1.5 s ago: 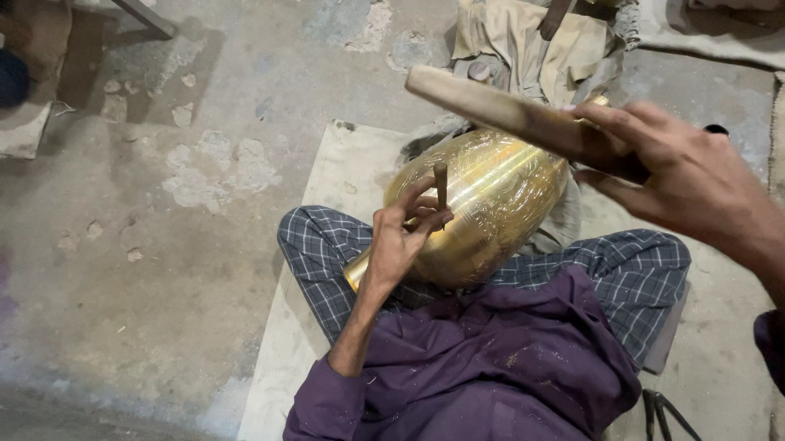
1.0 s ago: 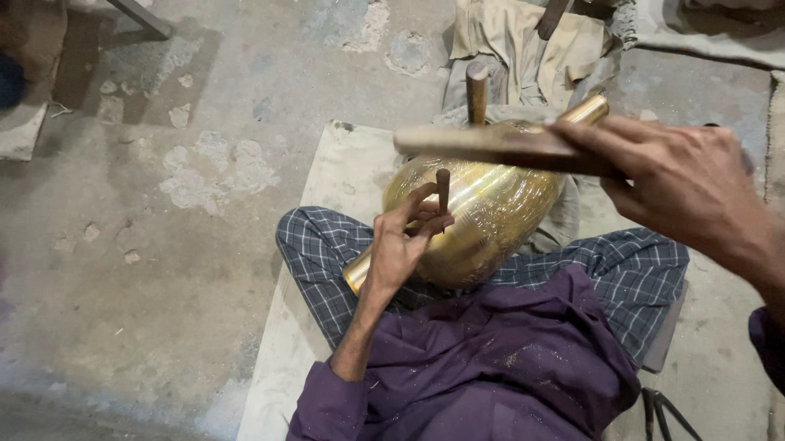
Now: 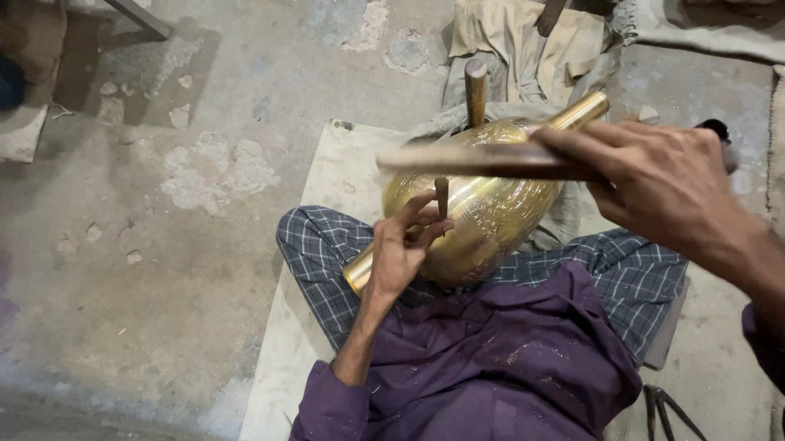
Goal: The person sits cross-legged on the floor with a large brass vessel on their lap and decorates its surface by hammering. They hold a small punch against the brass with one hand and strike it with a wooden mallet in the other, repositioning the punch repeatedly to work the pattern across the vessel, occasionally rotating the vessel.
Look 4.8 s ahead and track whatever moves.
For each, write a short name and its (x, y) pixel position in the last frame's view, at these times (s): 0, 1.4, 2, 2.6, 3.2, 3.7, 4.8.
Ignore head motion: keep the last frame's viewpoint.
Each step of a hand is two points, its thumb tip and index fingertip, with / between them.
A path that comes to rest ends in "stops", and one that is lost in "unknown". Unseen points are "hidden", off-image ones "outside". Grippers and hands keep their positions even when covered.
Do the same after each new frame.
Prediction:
wooden mallet stick: (552, 162) (523, 166) (547, 193) (524, 188) (516, 197) (524, 194) (551, 242)
small metal punch: (443, 203) (440, 218) (442, 224) (441, 226) (443, 232) (445, 235) hidden
left hand: (446, 226)/(436, 190) (443, 237)/(433, 202) (443, 241)/(437, 208) (442, 244)/(438, 216) (441, 248)/(440, 219) (442, 251)/(441, 228) (449, 263)/(452, 244)
right hand: (587, 171)/(551, 134) (567, 198)/(543, 146) (575, 201)/(543, 168) (570, 209)/(553, 167) (564, 216)/(543, 174) (567, 218)/(553, 182) (582, 247)/(570, 222)

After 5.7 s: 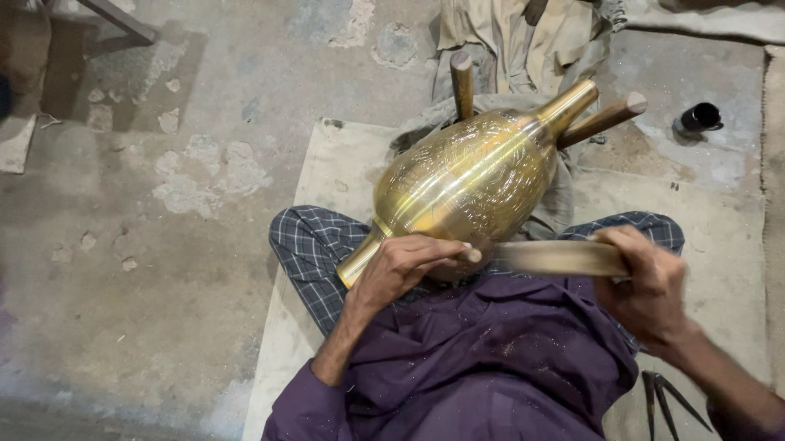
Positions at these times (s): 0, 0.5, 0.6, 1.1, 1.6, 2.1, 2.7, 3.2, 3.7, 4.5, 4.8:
wooden mallet stick: (577, 258) (567, 245) (557, 248) (526, 248) (554, 250) (622, 296) (547, 261) (544, 250) (548, 258) (573, 270) (613, 276)
small metal punch: (466, 255) (331, 157) (335, 158) (367, 167) (356, 165) (427, 165) (476, 207) (486, 218) (487, 223) (497, 228) (500, 231)
left hand: (446, 265)/(457, 248) (346, 166)/(341, 154) (344, 144)/(357, 153) (381, 147)/(394, 159) (371, 143)/(371, 168) (438, 189)/(433, 149) (460, 230)/(482, 192) (465, 236)/(494, 202) (462, 237)/(496, 209) (468, 238)/(502, 215) (468, 237)/(503, 221)
right hand: (586, 252)/(591, 233) (541, 289)/(540, 252) (529, 286)/(525, 248) (496, 281)/(496, 245) (530, 296)/(523, 260) (552, 313)/(572, 293) (515, 308)/(533, 278) (526, 302)/(546, 275) (544, 302)/(565, 285) (541, 303)/(562, 294) (543, 303)/(561, 294)

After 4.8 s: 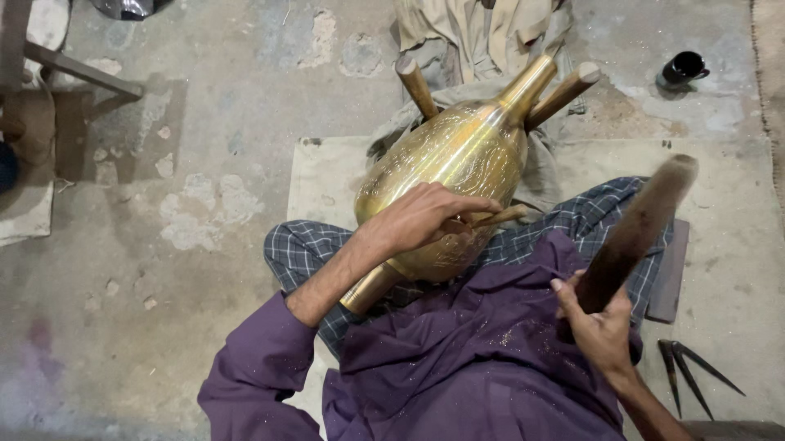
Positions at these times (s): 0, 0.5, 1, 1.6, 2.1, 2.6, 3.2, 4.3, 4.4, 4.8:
wooden mallet stick: (626, 245) (618, 252) (596, 262) (587, 259) (599, 261) (581, 271) (605, 267) (569, 259) (608, 282) (564, 250)
small metal punch: (498, 218) (502, 223) (502, 226) (502, 229) (504, 233) (499, 229) (506, 238) (498, 239) (500, 239) (481, 214)
left hand: (467, 229)/(499, 207) (469, 232)/(503, 207) (467, 234)/(503, 211) (467, 240)/(504, 217) (471, 245)/(503, 222) (470, 238)/(503, 214) (470, 246)/(506, 227) (465, 233)/(502, 227) (463, 241)/(498, 228) (458, 234)/(481, 200)
right hand: (557, 283)/(575, 271) (554, 287)/(570, 279) (553, 291)/(566, 285) (549, 293)/(568, 285) (548, 297)/(563, 289) (542, 302)/(561, 294) (550, 297)/(564, 294) (548, 302)/(564, 296) (548, 300)/(565, 294) (555, 296)/(573, 268)

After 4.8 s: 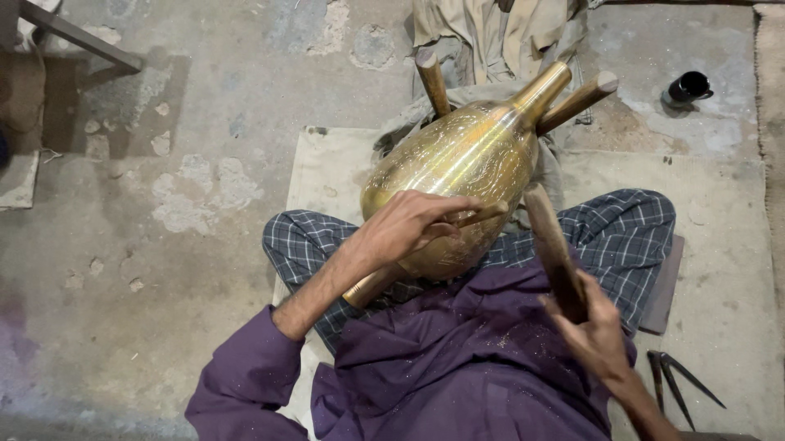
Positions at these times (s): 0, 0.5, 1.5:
wooden mallet stick: (557, 257) (555, 230) (542, 230)
right hand: (545, 302)/(565, 276) (583, 272)/(591, 236) (569, 266)/(580, 237)

